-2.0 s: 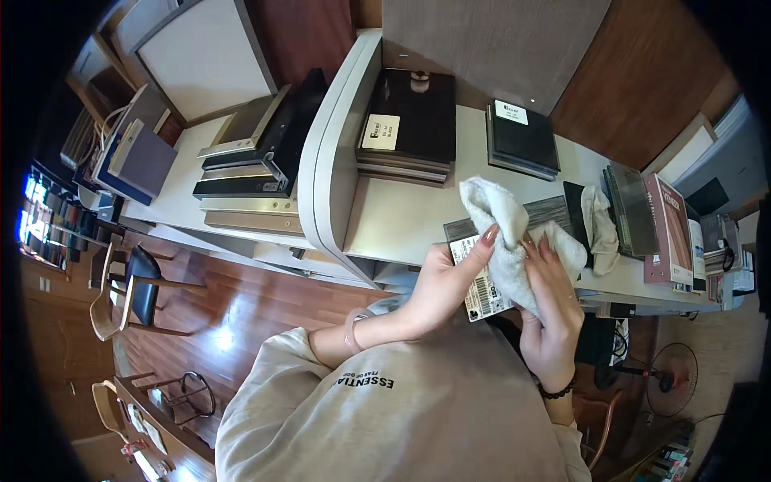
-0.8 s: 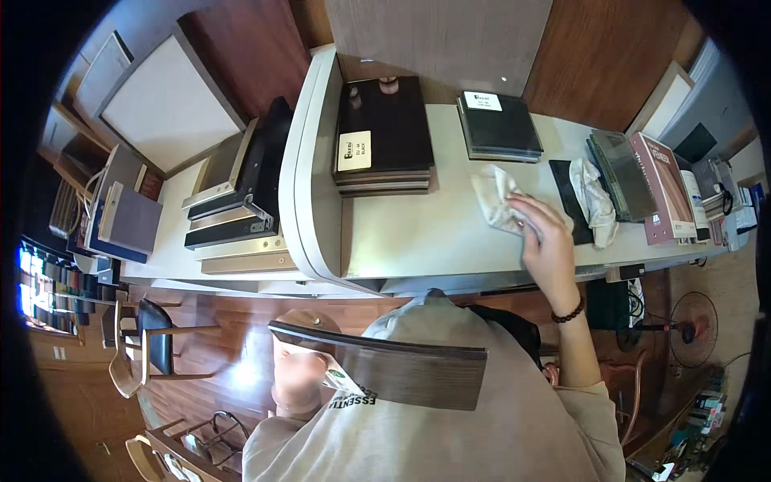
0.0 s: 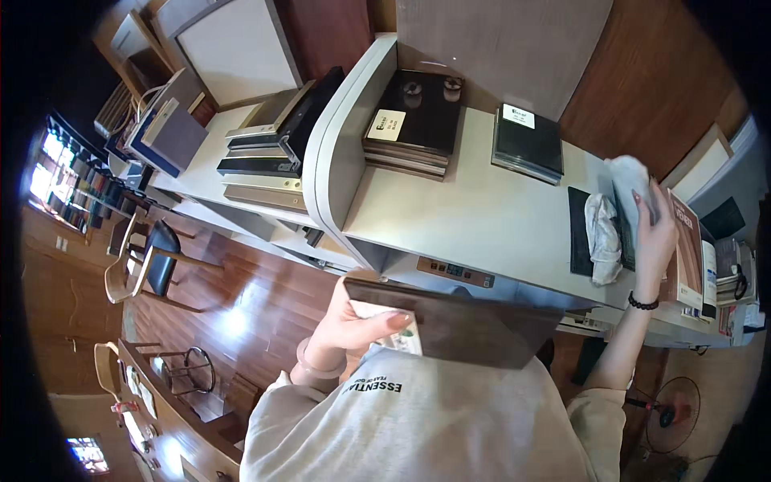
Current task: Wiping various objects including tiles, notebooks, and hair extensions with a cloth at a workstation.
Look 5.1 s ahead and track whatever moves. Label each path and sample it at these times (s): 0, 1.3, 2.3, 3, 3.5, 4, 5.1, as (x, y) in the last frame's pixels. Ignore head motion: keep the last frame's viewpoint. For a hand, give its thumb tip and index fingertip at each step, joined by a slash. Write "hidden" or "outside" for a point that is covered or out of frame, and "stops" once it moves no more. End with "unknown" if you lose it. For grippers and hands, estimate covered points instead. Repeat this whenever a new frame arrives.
brown wood-grain tile: (452, 323) (412, 211) (408, 210) (397, 206) stops
white terry towel: (629, 187) (618, 214) (618, 214) (639, 199) (657, 229) stops
crumpled off-white rag: (604, 237) (604, 237) (604, 237) (604, 237) (604, 237) (575, 243) (566, 228)
dark striped glossy tile: (582, 233) (582, 233) (582, 233) (582, 233) (582, 233) (554, 247) (547, 269)
left hand: (400, 312)/(404, 306) (401, 264)/(397, 232) (401, 275)/(394, 233) (488, 271)/(505, 240) (582, 297)/(584, 238) (541, 301)/(563, 268) (543, 304)/(550, 275)
right hand: (644, 199)/(651, 181) (456, 222)/(474, 196) (434, 251)/(443, 207) (638, 220)/(662, 207) (608, 265)/(634, 227) (578, 279)/(591, 235) (572, 245)/(578, 212)

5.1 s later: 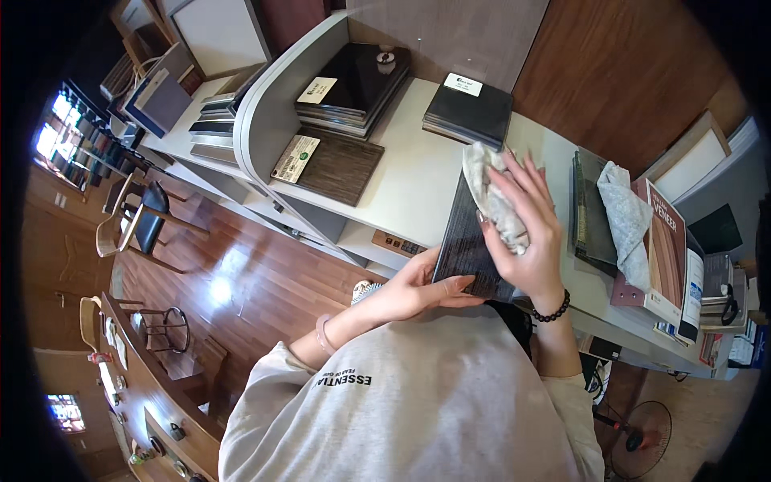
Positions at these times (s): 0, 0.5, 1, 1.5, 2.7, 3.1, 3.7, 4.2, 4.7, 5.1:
white terry towel: (625, 223) (625, 223) (625, 223) (625, 223) (625, 223) (625, 223) (625, 223) (626, 195) (427, 161) (434, 236)
crumpled off-white rag: (494, 195) (403, 197) (524, 204) (499, 270) (389, 241) (381, 233) (531, 183) (508, 185) stops
dark striped glossy tile: (472, 241) (466, 174) (416, 184) (464, 203) (410, 186) (388, 181) (375, 195) (397, 206) (405, 251) (442, 228)
left hand: (459, 279)/(477, 249) (410, 257)/(437, 222) (365, 235)/(399, 207) (408, 240)/(446, 220) (350, 135)/(460, 143) (329, 123)/(434, 127) (335, 123)/(436, 140) (357, 124)/(473, 157) (382, 165)/(453, 153) (413, 168)/(487, 194)
right hand: (497, 213)/(500, 172) (433, 221)/(415, 191) (561, 223)/(571, 185) (512, 259)/(504, 218) (388, 266)/(371, 228) (395, 246)/(365, 220) (526, 189)/(529, 155) (620, 201)/(637, 193) (420, 206)/(424, 149) (406, 295)/(390, 251)

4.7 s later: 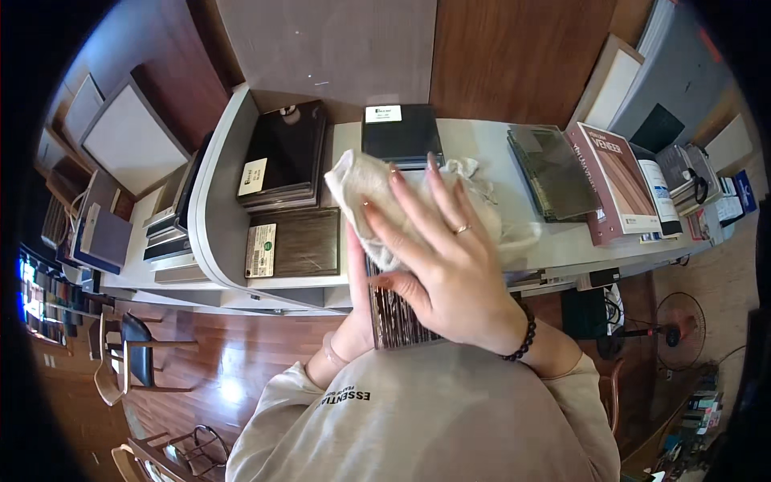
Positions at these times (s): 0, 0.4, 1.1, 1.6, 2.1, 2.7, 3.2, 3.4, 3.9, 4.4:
white terry towel: (392, 211) (423, 271) (531, 288) (445, 239) (425, 277) (445, 382) (406, 318) (431, 281) (357, 251) (417, 369)
dark striped glossy tile: (404, 295) (426, 259) (377, 280) (391, 317) (371, 334) (391, 311) (371, 237) (350, 269) (382, 302) (391, 264)
left hand: (350, 229)/(408, 190) (378, 219)/(451, 211) (309, 229)/(398, 190) (341, 262)/(405, 221) (333, 293)/(328, 209) (355, 294)/(334, 212) (390, 288)/(379, 198) (298, 227)/(406, 198) (322, 241)/(407, 225) (334, 215)/(438, 212)
right hand: (403, 254)/(387, 203) (427, 334)/(397, 306) (575, 242)/(537, 231) (493, 237)/(458, 216) (446, 308)/(432, 265) (407, 365)/(410, 290) (394, 320)/(399, 272) (432, 320)/(440, 252) (394, 321)/(368, 287) (486, 389)/(462, 377)

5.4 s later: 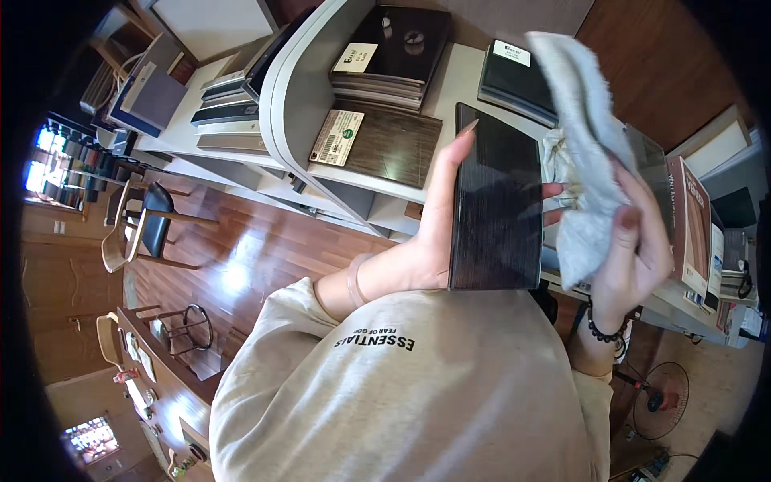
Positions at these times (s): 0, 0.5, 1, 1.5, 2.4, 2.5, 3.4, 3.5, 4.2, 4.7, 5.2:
white terry towel: (587, 157) (429, 252) (573, 124) (630, 174) (588, 143) (588, 143) (588, 143) (588, 143) (573, 151) (565, 156) (418, 34)
crumpled off-white rag: (558, 169) (558, 169) (558, 169) (558, 169) (558, 169) (558, 169) (558, 169) (558, 169) (550, 118) (514, 154) (514, 154)
dark striped glossy tile: (496, 202) (489, 165) (488, 198) (441, 209) (391, 143) (381, 137) (362, 128) (378, 131) stops
left hand: (453, 126)/(544, 159) (437, 124)/(537, 160) (414, 111)/(539, 143) (455, 142)/(498, 163) (360, 231)/(385, 192) (376, 210)/(394, 176) (382, 183)/(384, 153) (379, 183)/(382, 154) (401, 113)/(372, 69) (391, 115)/(373, 71) (372, 118)/(370, 74)
right hand: (619, 192)/(612, 163) (485, 307)/(467, 288) (593, 188)/(587, 154) (649, 177)/(656, 165) (497, 146)/(490, 147) (480, 142)/(473, 141) (570, 159)/(574, 145) (614, 172)/(626, 155) (568, 124)/(577, 129) (577, 143)/(588, 129) (452, 58)/(427, 39)

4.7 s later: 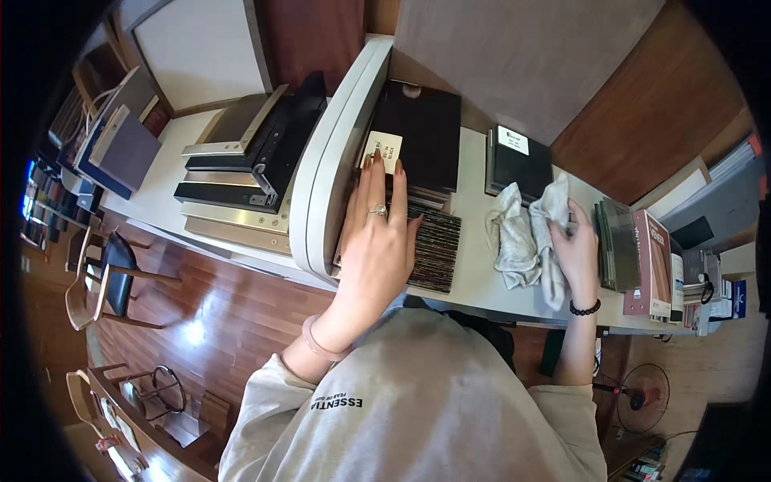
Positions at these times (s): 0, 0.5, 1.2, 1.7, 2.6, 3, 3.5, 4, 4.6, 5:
white terry towel: (553, 235) (439, 127) (428, 159) (587, 218) (594, 196) (586, 267) stops
checkered translucent glass tile: (620, 245) (620, 245) (620, 245) (620, 245) (620, 245) (620, 245) (620, 245) (620, 245) (620, 245) (633, 258)
left hand: (412, 217)/(397, 169) (390, 218)/(389, 170) (397, 221)/(389, 169) (523, 370)/(582, 331) outside outside outside outside (518, 435)/(514, 366) (528, 360)/(547, 333)
right hand: (562, 219)/(570, 204) (466, 152)/(443, 129) (470, 164)/(435, 149) (613, 220)/(600, 197) (618, 209)/(603, 189) (641, 446)/(672, 443) outside/(679, 471) (681, 448)/(713, 410) (615, 290)/(624, 262) (630, 295)/(639, 273)

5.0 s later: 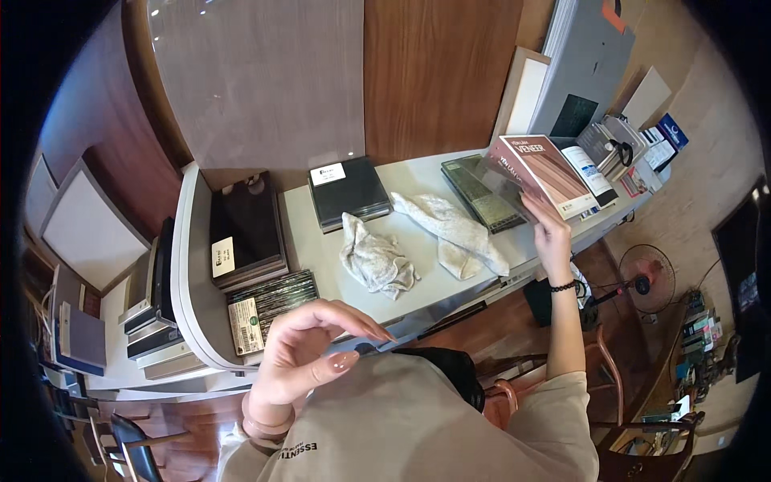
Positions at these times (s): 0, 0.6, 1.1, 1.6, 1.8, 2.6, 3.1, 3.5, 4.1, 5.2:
crumpled off-white rag: (377, 258) (377, 258) (377, 258) (396, 223) (308, 279) (343, 290) (387, 279) (379, 261) (474, 247) (492, 330)
checkered translucent glass tile: (506, 189) (398, 234) (308, 343) (345, 336) (347, 344) (359, 332) (387, 318) (407, 317) (413, 306) (393, 347)
left hand: (351, 363)/(362, 331) (374, 304)/(383, 196) (242, 372)/(279, 301) (283, 320)/(355, 285) (288, 311)/(355, 287) (279, 309)/(336, 276) (300, 312)/(379, 280) (313, 328)/(393, 272) (367, 314)/(377, 289) (363, 298)/(356, 256)
right hand: (534, 221)/(524, 196) (482, 262)/(462, 245) (428, 287)/(417, 257) (405, 233)/(394, 185) (356, 285)/(315, 253) (360, 334)/(337, 326) (408, 328)/(390, 324) (418, 310)/(393, 308) (497, 218)/(466, 209) (473, 308)/(437, 300)

